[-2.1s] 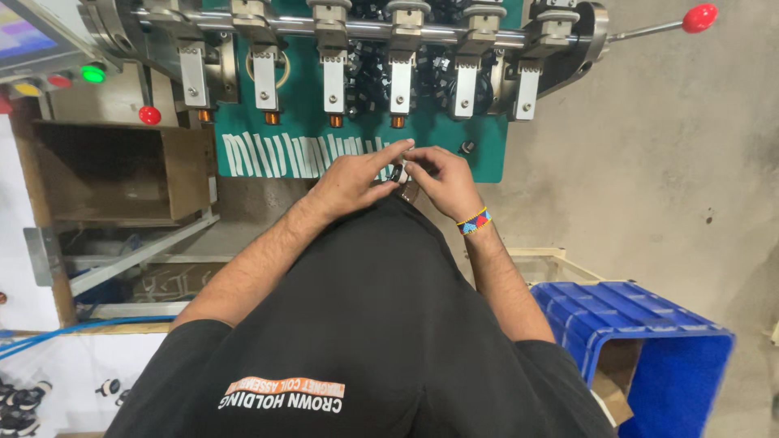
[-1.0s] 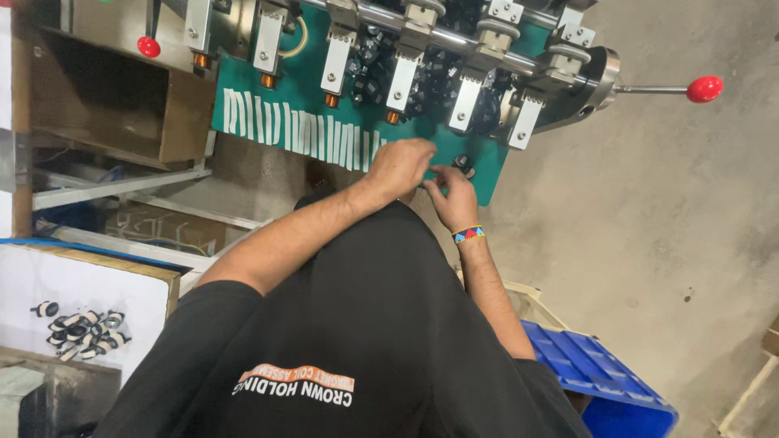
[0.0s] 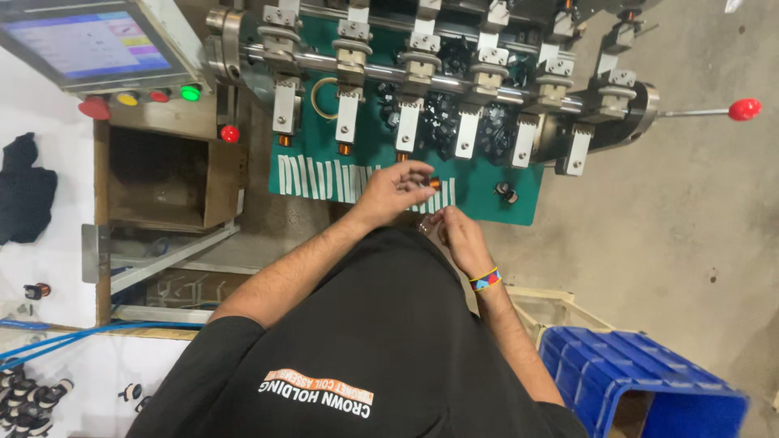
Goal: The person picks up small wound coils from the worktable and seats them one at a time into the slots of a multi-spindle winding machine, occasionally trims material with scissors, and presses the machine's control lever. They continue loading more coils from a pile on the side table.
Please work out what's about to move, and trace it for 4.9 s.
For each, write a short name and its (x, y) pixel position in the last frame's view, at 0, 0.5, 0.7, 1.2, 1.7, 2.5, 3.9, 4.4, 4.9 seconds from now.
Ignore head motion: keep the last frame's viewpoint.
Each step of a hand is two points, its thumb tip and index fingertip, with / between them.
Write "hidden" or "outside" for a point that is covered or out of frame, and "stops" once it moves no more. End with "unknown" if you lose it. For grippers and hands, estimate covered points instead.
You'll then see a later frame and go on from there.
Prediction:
small wound coil: (431, 184) (459, 192) (473, 195) (442, 210) (438, 198) (419, 192) (475, 206) (483, 193) (483, 193)
small wound coil: (402, 156) (402, 156) (402, 156) (402, 156) (402, 156) (402, 156) (402, 156) (402, 156) (393, 184)
white tape strip: (452, 191) (452, 191) (452, 191) (452, 191) (438, 220) (427, 205) hidden hidden hidden
left hand: (431, 198)/(435, 177) (453, 203)/(454, 186) (462, 204)/(456, 187) (440, 219)/(430, 203) (434, 212)/(441, 180) (420, 202)/(422, 181) (440, 184)/(424, 167) (413, 183)/(417, 179) (377, 206)/(382, 190)
right hand: (447, 207)/(434, 222) (464, 210)/(456, 223) (450, 224)/(443, 238) (453, 182)/(454, 172) (444, 212)/(446, 203) (436, 226)/(429, 229) (471, 203)/(474, 196) (430, 197)/(431, 181) (407, 174)/(395, 195)

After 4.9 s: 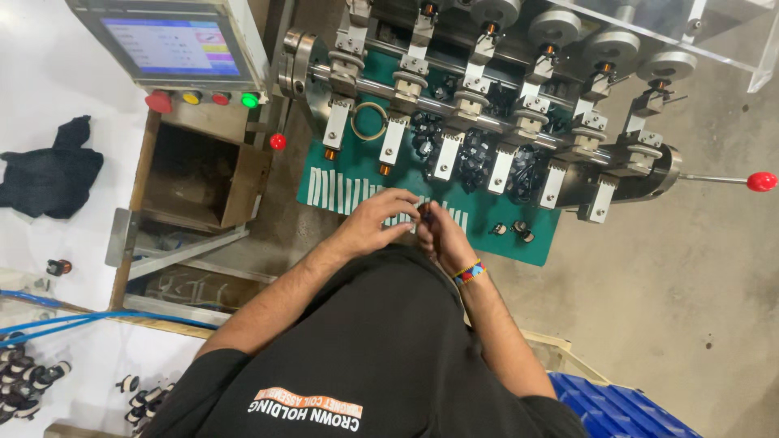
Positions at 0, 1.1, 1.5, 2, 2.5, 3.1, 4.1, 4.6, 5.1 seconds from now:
small wound coil: (424, 211) (493, 219) (466, 217) (441, 233) (444, 232) (449, 224) (488, 255) (475, 253) (486, 247)
white tape strip: (464, 223) (464, 223) (464, 223) (465, 226) (443, 257) (464, 233) hidden hidden hidden
left hand: (407, 229)/(414, 215) (488, 229)/(487, 210) (466, 227)/(458, 211) (441, 243)/(436, 226) (440, 246)/(457, 216) (453, 233)/(458, 221) (496, 270)/(507, 229) (476, 250)/(464, 219) (419, 186)/(421, 181)
right hand: (436, 203)/(422, 221) (494, 242)/(484, 253) (462, 246)/(458, 241) (461, 216)/(465, 216) (449, 241)/(454, 226) (474, 249)/(471, 245) (505, 251)/(505, 248) (483, 253)/(484, 248) (474, 229)/(484, 222)

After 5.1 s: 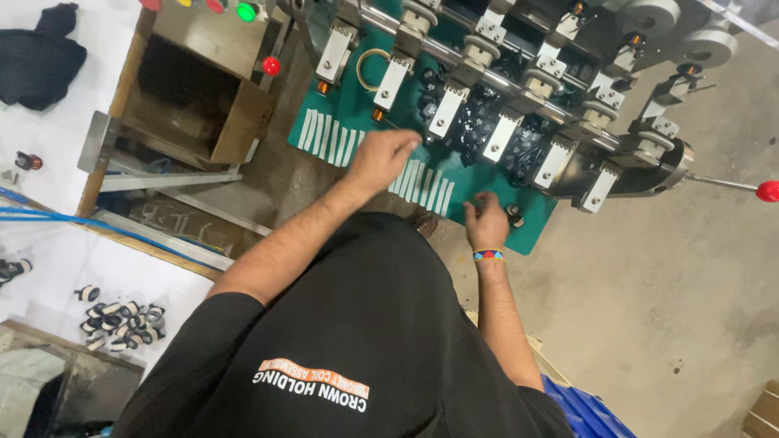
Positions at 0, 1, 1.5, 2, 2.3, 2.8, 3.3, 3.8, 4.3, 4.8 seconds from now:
small wound coil: (471, 224) (496, 217) stops
small wound coil: (379, 114) (389, 178) (440, 198) (450, 180) (421, 196) (421, 187) (420, 179) (415, 171) (447, 202) (476, 203)
white tape strip: (447, 198) (447, 198) (447, 198) (447, 198) (447, 198) (418, 218) (425, 195) (419, 183) hidden hidden
left hand: (410, 141)/(414, 136) (380, 183)/(393, 166) (429, 203)/(441, 187) (444, 189)/(438, 174) (418, 207)/(411, 187) (420, 202)/(424, 173) (415, 193)/(424, 174) (410, 184)/(418, 164) (432, 206)/(445, 196) (456, 206)/(478, 173)
right hand: (463, 204)/(475, 198) (408, 169)/(393, 203) (458, 187)/(454, 191) (429, 217)/(419, 223) (449, 196)/(455, 182) (432, 214)/(434, 206) (423, 213)/(423, 213) (423, 199)/(418, 207) (462, 202)/(463, 199) (482, 217)/(490, 196)

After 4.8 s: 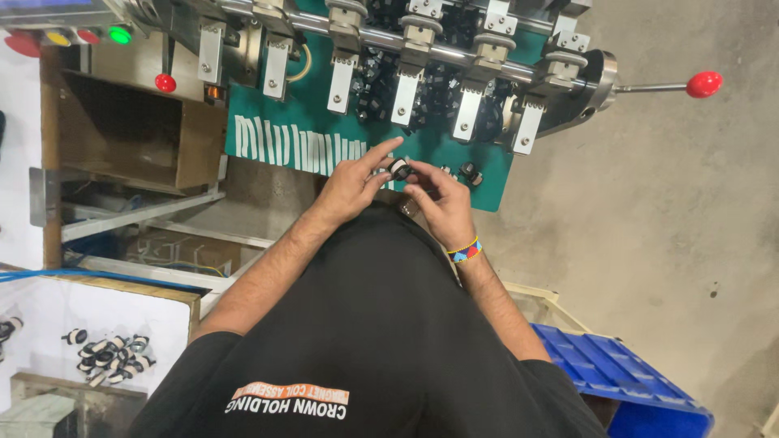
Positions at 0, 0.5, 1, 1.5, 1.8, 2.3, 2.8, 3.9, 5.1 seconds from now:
small wound coil: (399, 169) (413, 183) (432, 169) stops
small wound coil: (212, 92) (212, 92) (212, 92) (209, 92) (218, 149) (309, 136) (377, 152) (324, 163) (336, 171)
white tape strip: (390, 167) (390, 167) (390, 167) (390, 167) (390, 167) (390, 167) hidden (348, 192) (354, 173)
left hand: (385, 177)/(396, 138) (340, 156)/(335, 130) (275, 117)/(279, 113) (223, 135)/(224, 123) (242, 163)/(244, 144) (329, 153)/(332, 133) (380, 165)/(376, 145) (341, 180)/(340, 148) (342, 187)/(351, 144)
right hand: (409, 182)/(413, 159) (408, 188)/(414, 175) (343, 174)/(347, 158) (238, 89)/(236, 105) (276, 139)/(278, 171) (335, 182)/(339, 186) (377, 184)/(370, 200) (348, 175)/(348, 161) (367, 174)/(367, 163)

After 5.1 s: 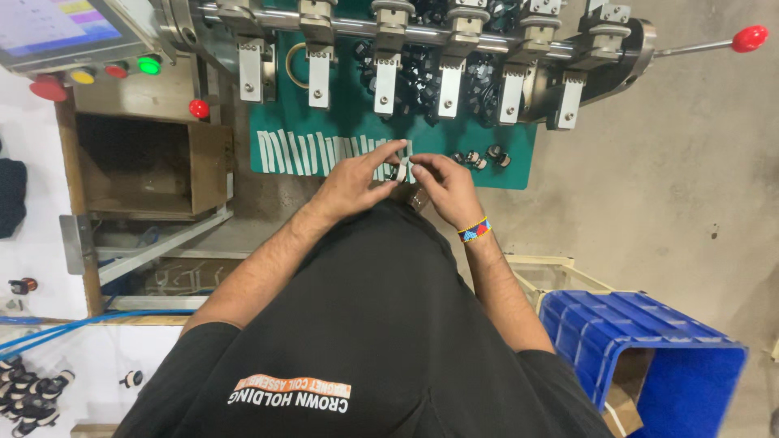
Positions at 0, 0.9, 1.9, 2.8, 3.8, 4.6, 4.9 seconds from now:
small wound coil: (398, 170) (479, 183) (454, 160) stops
handful of black bobbins: hidden hidden hidden hidden (387, 146) (401, 169) (428, 172)
black plastic bobbin: hidden hidden hidden hidden hidden (438, 151) (465, 149)
left hand: (394, 186)/(402, 142) (434, 182)/(417, 149) (397, 117)/(396, 88) (391, 117)/(389, 101) (390, 112)/(408, 123) (425, 149)/(427, 164) (447, 150)/(451, 165)
right hand: (416, 169)/(413, 158) (469, 185)/(477, 178) (464, 250)/(462, 251) (454, 240)/(454, 242) (429, 146)/(434, 139) (437, 163)/(435, 140) (463, 162)/(462, 147)

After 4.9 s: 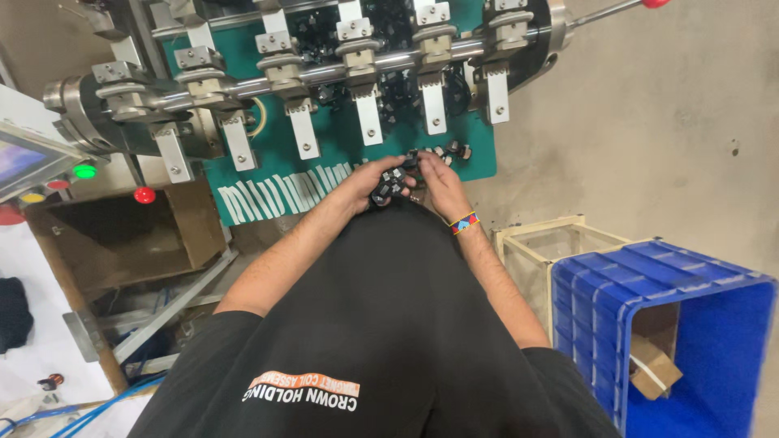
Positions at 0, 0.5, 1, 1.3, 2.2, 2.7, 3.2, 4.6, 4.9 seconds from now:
handful of black bobbins: (388, 185) (421, 191) (417, 192) (417, 193) (376, 190) (372, 200) (351, 207) (309, 205) (301, 207)
black plastic bobbin: (411, 161) (491, 142) (494, 125) stops
black plastic bobbin: hidden hidden hidden (443, 171) (435, 141) stops
black plastic bobbin: hidden hidden hidden hidden hidden (396, 163) (383, 140) (393, 142) (393, 142)
left hand: (400, 160)/(410, 172) (432, 173)/(433, 160) (430, 174)/(427, 166) (427, 165)/(426, 151) (384, 176)/(382, 171) (373, 175)/(380, 177) (357, 196)/(353, 182) (310, 193)/(314, 179) (298, 191)/(305, 187)
right hand: (420, 167)/(416, 151) (484, 141)/(475, 138) (488, 121)/(473, 125) (437, 173)/(428, 162) (420, 154)/(416, 144) (396, 164)/(389, 162) (391, 138)/(377, 143) (344, 159)/(341, 155) (344, 152)/(339, 153)

